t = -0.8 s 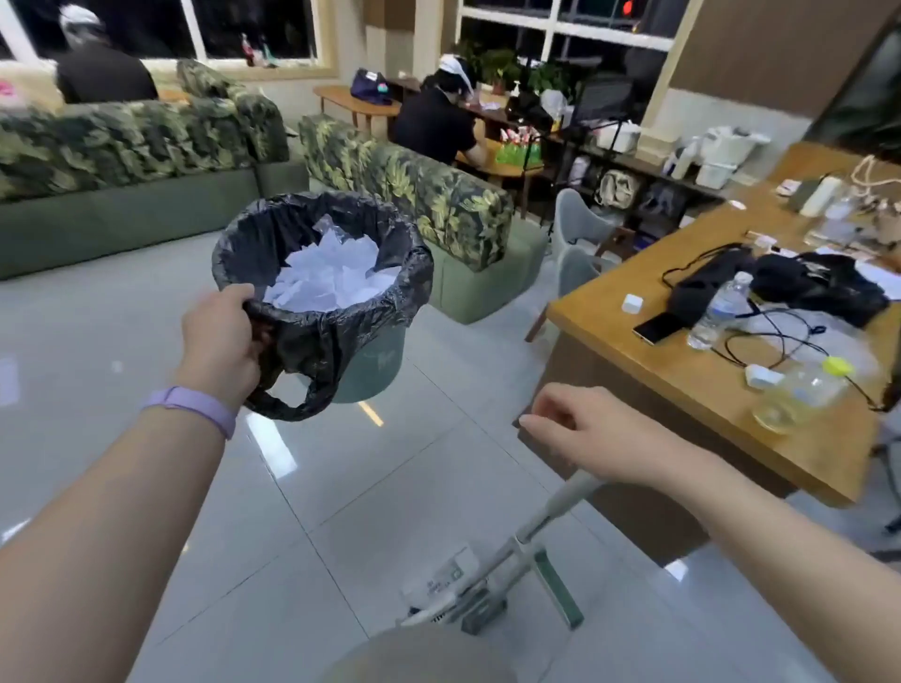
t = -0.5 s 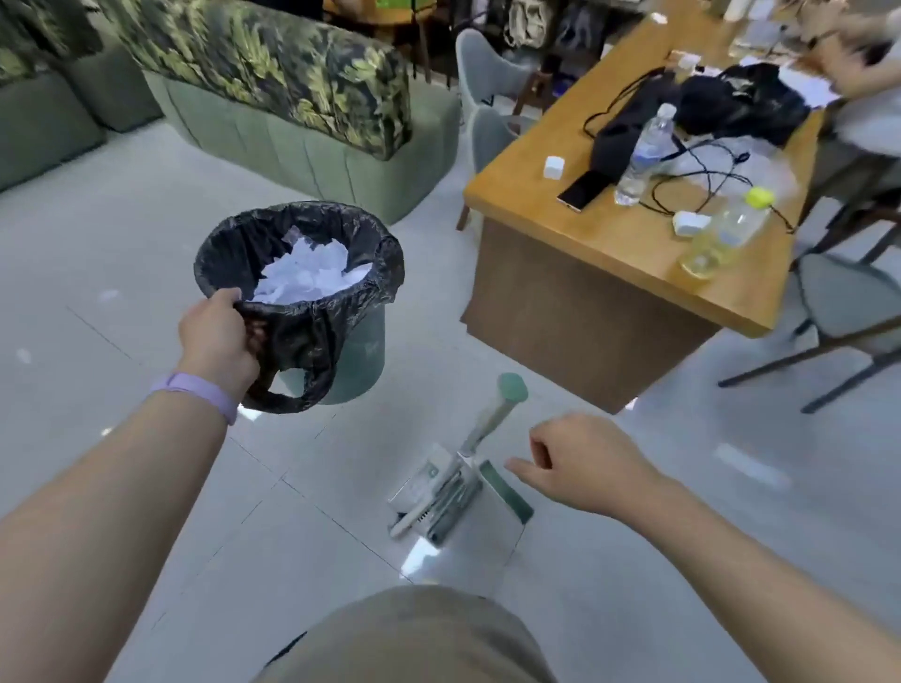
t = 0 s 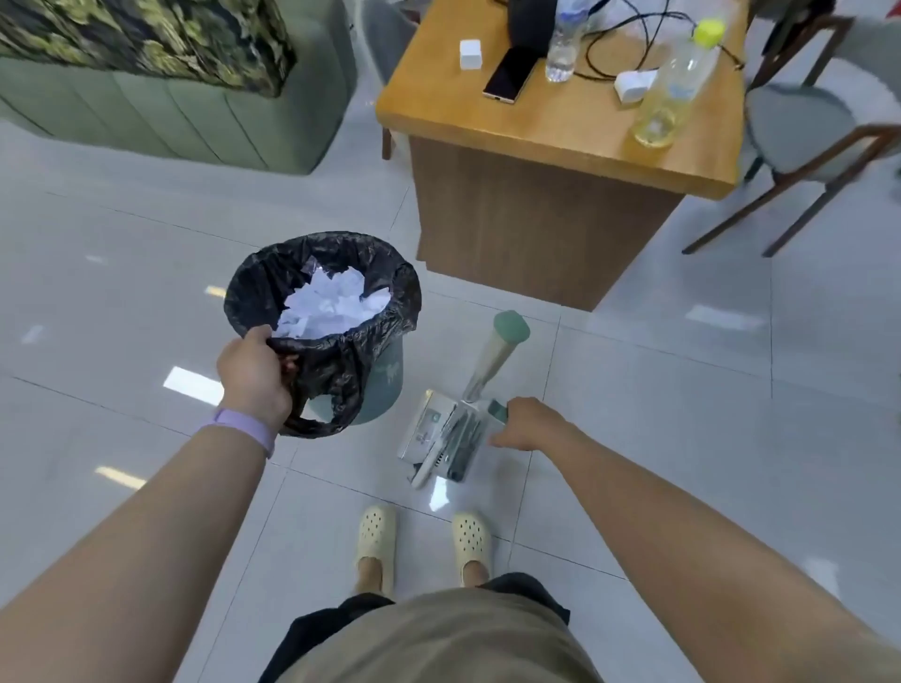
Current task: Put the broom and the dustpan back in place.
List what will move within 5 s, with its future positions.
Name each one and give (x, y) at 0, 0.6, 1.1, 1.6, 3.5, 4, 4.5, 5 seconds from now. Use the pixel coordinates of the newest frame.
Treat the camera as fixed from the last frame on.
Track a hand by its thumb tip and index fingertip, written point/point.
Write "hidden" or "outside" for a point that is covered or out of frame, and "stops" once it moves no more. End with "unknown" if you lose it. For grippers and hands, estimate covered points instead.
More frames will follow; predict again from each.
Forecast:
trash bin with black liner and paper scraps: (329, 327) (484, 362) outside outside hidden hidden outside outside
white and green broom and dustpan set: (458, 427) (554, 510) outside outside hidden hidden hidden outside
left hand: (276, 334)/(277, 336) (444, 336)/(451, 332) outside outside unknown
right hand: (492, 440)/(512, 429) (646, 550)/(648, 561) outside outside unknown

